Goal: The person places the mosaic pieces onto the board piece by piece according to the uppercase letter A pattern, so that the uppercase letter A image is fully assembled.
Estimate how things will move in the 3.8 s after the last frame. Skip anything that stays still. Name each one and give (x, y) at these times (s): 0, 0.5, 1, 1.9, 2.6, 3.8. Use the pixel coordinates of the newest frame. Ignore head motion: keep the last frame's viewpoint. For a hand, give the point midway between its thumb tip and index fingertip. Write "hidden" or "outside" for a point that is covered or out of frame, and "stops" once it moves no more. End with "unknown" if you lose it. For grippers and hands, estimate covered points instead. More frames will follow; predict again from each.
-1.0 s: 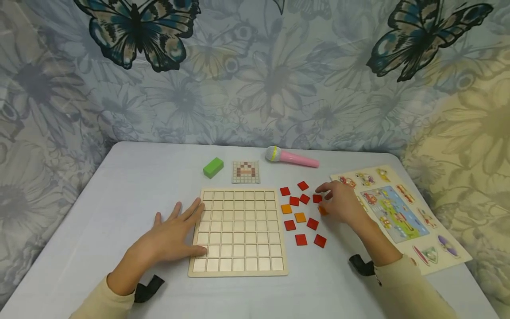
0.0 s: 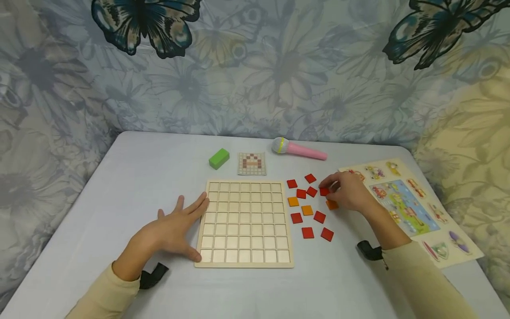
red square mosaic tile: (324, 191) (324, 188) (310, 187) (275, 188) (258, 186) (245, 187)
right hand: (330, 192) (330, 188) (318, 187) (281, 191) (265, 188) (252, 188)

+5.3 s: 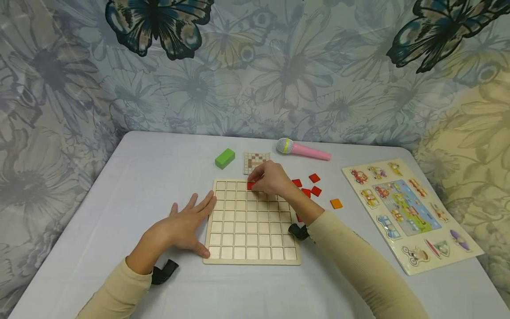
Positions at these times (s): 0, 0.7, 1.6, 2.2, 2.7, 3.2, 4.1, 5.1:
right hand: (258, 186) (273, 177) (315, 174) (322, 185) (323, 191) (322, 191) (323, 189) (315, 188)

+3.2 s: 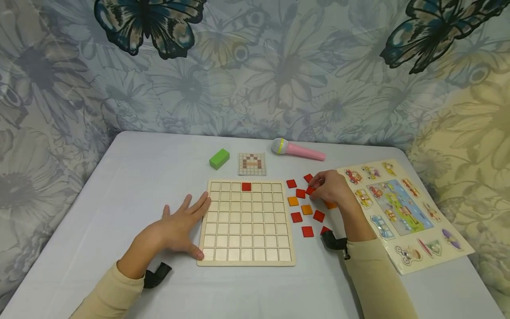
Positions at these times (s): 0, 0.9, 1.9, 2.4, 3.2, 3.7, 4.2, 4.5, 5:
red square mosaic tile: (310, 191) (310, 189) (302, 188) (288, 190) (266, 190) (260, 193) stops
right hand: (317, 192) (318, 190) (310, 188) (295, 191) (272, 192) (267, 196) (265, 197) stops

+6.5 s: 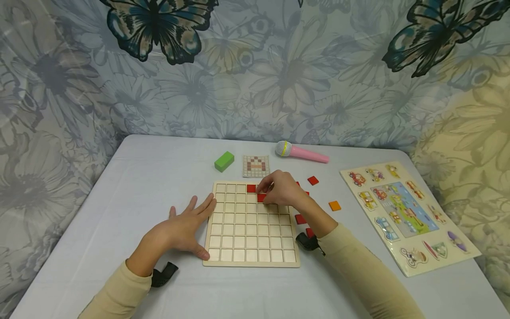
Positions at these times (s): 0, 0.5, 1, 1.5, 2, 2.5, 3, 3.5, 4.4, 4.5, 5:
right hand: (269, 199) (272, 193) (288, 187) (308, 180) (318, 179) (320, 181) (319, 181) (318, 181) (317, 182) (316, 183) (308, 181)

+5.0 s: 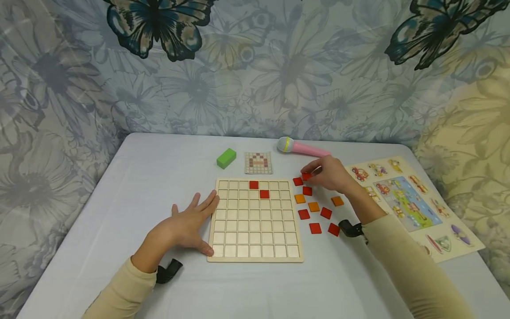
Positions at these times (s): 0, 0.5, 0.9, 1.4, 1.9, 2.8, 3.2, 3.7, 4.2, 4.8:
red square mosaic tile: (306, 175) (293, 178) (285, 181) (271, 185) (260, 189) (246, 193) stops
right hand: (311, 177) (300, 180) (290, 183) (278, 187) (268, 191) (253, 195) (251, 195) (251, 195) (250, 196) (260, 189)

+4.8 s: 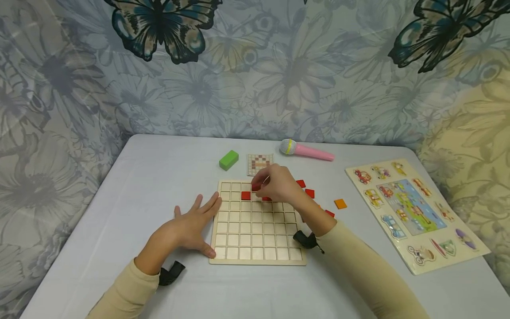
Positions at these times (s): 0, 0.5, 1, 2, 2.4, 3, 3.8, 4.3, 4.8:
red square mosaic tile: (310, 193) (310, 193) (310, 193) (309, 193) (310, 194) (311, 192) (306, 190) (299, 192) (290, 198)
right hand: (262, 191) (287, 185) (310, 181) (318, 192) (317, 194) (318, 193) (314, 191) (308, 193) (297, 200)

